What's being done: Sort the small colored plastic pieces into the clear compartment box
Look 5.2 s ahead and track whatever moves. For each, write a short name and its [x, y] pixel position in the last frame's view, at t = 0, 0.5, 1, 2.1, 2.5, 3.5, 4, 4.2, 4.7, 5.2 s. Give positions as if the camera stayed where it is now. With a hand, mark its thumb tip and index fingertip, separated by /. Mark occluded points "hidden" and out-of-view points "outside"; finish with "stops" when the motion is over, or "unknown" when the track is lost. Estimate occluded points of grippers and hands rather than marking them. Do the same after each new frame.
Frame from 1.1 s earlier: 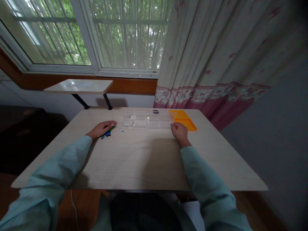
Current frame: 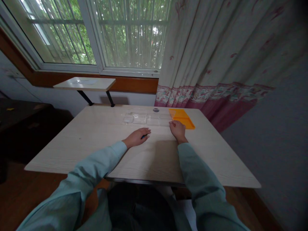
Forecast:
pile of small colored plastic pieces: [143, 137] [147, 138] [150, 139] [143, 135] [142, 135] [143, 137] [143, 137] [143, 135] [144, 134] [144, 132]
left hand: [148, 138]/[152, 133] [158, 138]/[161, 137] [152, 138]/[155, 137] [143, 122]/[144, 125] stops
right hand: [172, 123]/[170, 123] [172, 123]/[170, 123] [172, 122]/[172, 122] [142, 150]/[141, 135] [142, 152]/[140, 137] [141, 151]/[142, 136] [141, 151]/[141, 135] [141, 152]/[140, 137] [141, 152]/[139, 138] [141, 154]/[138, 139]

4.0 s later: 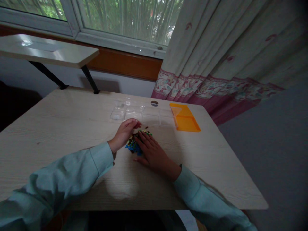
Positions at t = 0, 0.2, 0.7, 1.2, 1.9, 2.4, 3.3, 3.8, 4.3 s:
pile of small colored plastic pieces: [137, 142] [138, 141] [139, 139] [139, 137] [139, 137] [138, 138] [140, 140] [139, 137] [140, 137]
right hand: [134, 162]/[135, 139] [134, 164]/[133, 141] [134, 164]/[131, 143] [134, 168]/[130, 146] [136, 166]/[132, 145] [139, 154]/[136, 137] [154, 137]/[148, 131] [144, 154]/[137, 152] [147, 146]/[141, 146]

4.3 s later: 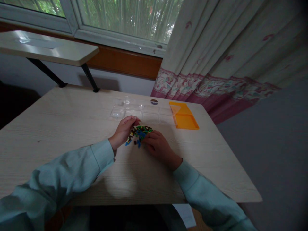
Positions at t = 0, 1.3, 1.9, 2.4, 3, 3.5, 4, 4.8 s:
left hand: [136, 119]/[138, 121] [136, 114]/[134, 124] [137, 139]/[129, 145] [149, 161]/[142, 163] [152, 179]/[149, 176] [141, 143]/[140, 146] [132, 126]/[134, 125] [135, 130]/[136, 128]
right hand: [147, 144]/[141, 143] [155, 137]/[151, 141] [157, 140]/[157, 145] [152, 143]/[148, 146] [154, 133]/[151, 128] [153, 135]/[153, 133] stops

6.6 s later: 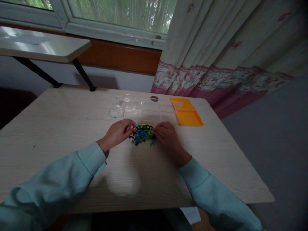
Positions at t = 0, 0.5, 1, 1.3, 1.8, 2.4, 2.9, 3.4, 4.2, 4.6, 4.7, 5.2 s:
small green plastic piece: hidden hidden hidden hidden hidden hidden hidden hidden hidden [140, 130] [139, 126] [126, 115]
left hand: [134, 129]/[135, 128] [141, 138]/[143, 136] [136, 130]/[137, 129] [123, 114]/[123, 115] [123, 115]/[123, 115] [123, 115]/[124, 114] [122, 115]/[124, 113] [140, 135]/[144, 131] [142, 138]/[142, 139] [139, 131]/[139, 132] [137, 128]/[138, 126] [124, 116]/[124, 115]
right hand: [154, 131]/[153, 131] [148, 137]/[145, 137] [150, 136]/[145, 134] [152, 133]/[149, 131] [149, 138]/[148, 136] [148, 139]/[148, 137] [149, 137]/[148, 135] [148, 139]/[146, 138] [147, 140]/[145, 139] [149, 137]/[147, 137] [147, 141]/[148, 140] [149, 143]/[149, 144]

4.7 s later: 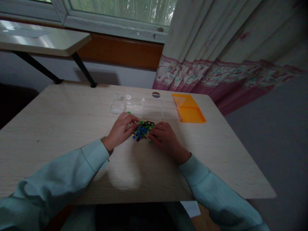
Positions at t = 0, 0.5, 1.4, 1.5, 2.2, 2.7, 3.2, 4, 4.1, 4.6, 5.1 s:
small green plastic piece: [140, 122] [127, 111] stops
left hand: [138, 124]/[139, 122] [125, 112]/[125, 111] [125, 110]/[128, 107] [127, 111]/[130, 107] [145, 132]/[143, 132] [146, 134]/[145, 132] [131, 112]/[130, 111] [127, 110]/[126, 108] [127, 110]/[126, 108] [125, 109]/[127, 106] [142, 132]/[148, 125]
right hand: [148, 136]/[149, 136] [151, 139]/[150, 139] [151, 135]/[149, 135] [152, 133]/[149, 133] [148, 133]/[146, 129] [148, 135]/[144, 130] [147, 136]/[147, 135] [148, 135]/[146, 136] [148, 135]/[147, 136] [151, 131]/[149, 131] [151, 128]/[150, 128]

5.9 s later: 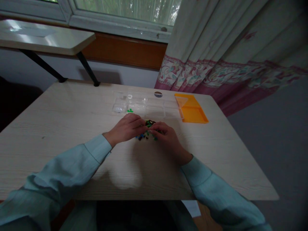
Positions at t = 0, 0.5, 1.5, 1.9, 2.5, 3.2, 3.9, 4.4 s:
left hand: [144, 132]/[147, 130] [135, 113]/[133, 110] [130, 111]/[132, 106] [146, 139]/[149, 128] [141, 124]/[141, 120] [130, 109]/[130, 108] [133, 112]/[136, 108] [141, 127]/[146, 125]

